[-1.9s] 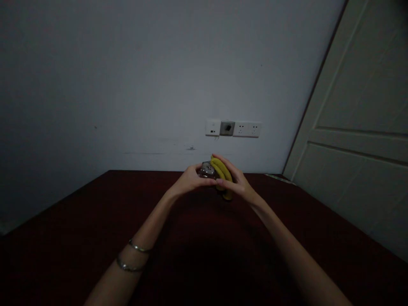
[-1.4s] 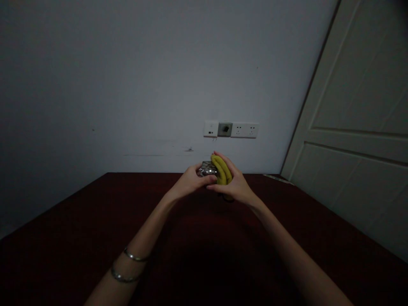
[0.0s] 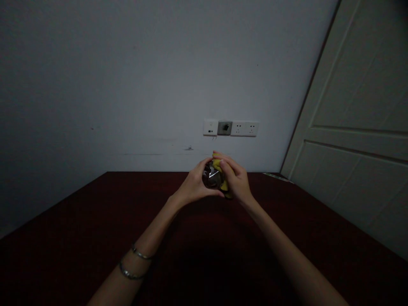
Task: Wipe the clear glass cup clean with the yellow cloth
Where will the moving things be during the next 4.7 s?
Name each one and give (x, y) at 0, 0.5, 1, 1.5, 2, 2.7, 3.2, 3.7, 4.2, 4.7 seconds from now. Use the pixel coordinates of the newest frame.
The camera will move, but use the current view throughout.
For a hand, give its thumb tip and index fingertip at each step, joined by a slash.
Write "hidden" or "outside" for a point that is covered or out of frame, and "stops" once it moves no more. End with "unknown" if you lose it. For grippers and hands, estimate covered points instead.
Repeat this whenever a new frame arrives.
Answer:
clear glass cup: (212, 175) (208, 177) (206, 173) (204, 170) (205, 174) (212, 175) (208, 171) (211, 173) stops
left hand: (224, 197)/(215, 159) (222, 191)/(218, 160) (222, 188)/(215, 161) (222, 187)/(214, 161) (221, 189)/(215, 163) (225, 193)/(219, 165) (221, 176)/(218, 174) (218, 182)/(218, 172) unknown
right hand: (221, 163)/(213, 159) (212, 174)/(207, 166) (214, 173)/(208, 165) (212, 177)/(209, 170) (211, 175)/(207, 167) (223, 161)/(217, 158) (211, 190)/(216, 153) (211, 184)/(218, 154) (212, 174)/(211, 161) (218, 170)/(210, 159)

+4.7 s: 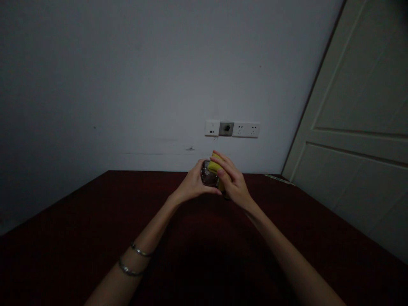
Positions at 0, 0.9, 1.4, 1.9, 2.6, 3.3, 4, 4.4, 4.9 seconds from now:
yellow cloth: (218, 169) (226, 173) (221, 168) (216, 174) (221, 168) (220, 173) (223, 173) (219, 171) (225, 177)
left hand: (222, 194)/(214, 163) (224, 202)/(219, 164) (226, 194)/(216, 166) (223, 190)/(216, 166) (224, 188)/(217, 167) (218, 175)/(218, 174) (216, 199)/(211, 160) (219, 196)/(213, 164) (224, 200)/(219, 164)
right hand: (218, 170)/(211, 158) (216, 164)/(212, 160) (214, 172)/(210, 166) (210, 183)/(205, 173) (215, 172)/(213, 164) (209, 191)/(214, 154) (208, 178)/(213, 157) (213, 174)/(209, 159) (221, 163)/(214, 159)

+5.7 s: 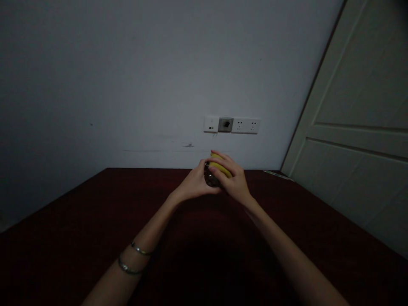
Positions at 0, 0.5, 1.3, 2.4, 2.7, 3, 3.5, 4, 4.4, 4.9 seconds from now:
yellow cloth: (221, 167) (225, 174) (226, 176) (225, 168) (221, 169) (219, 165) (221, 167) (221, 169) (226, 173) (218, 166)
left hand: (223, 191)/(216, 163) (226, 188)/(218, 167) (224, 191)/(218, 168) (218, 192)/(207, 152) (221, 190)/(212, 163) (222, 192)/(214, 164) (225, 196)/(218, 163) (224, 191)/(214, 161) (228, 195)/(218, 162) (223, 186)/(214, 163)
right hand: (212, 168)/(208, 160) (223, 161)/(216, 157) (224, 157)/(215, 156) (212, 169)/(218, 151) (209, 167)/(214, 152) (215, 166)/(209, 158) (215, 167)/(209, 162) (218, 164)/(213, 157) (221, 158)/(216, 153) (211, 169)/(206, 164)

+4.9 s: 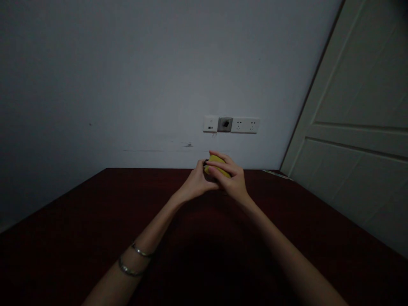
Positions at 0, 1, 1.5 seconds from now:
left hand: (223, 186)/(213, 163) (219, 175)/(215, 166) (215, 175)/(221, 169)
right hand: (211, 169)/(206, 164) (217, 173)/(215, 151) (210, 183)/(217, 149)

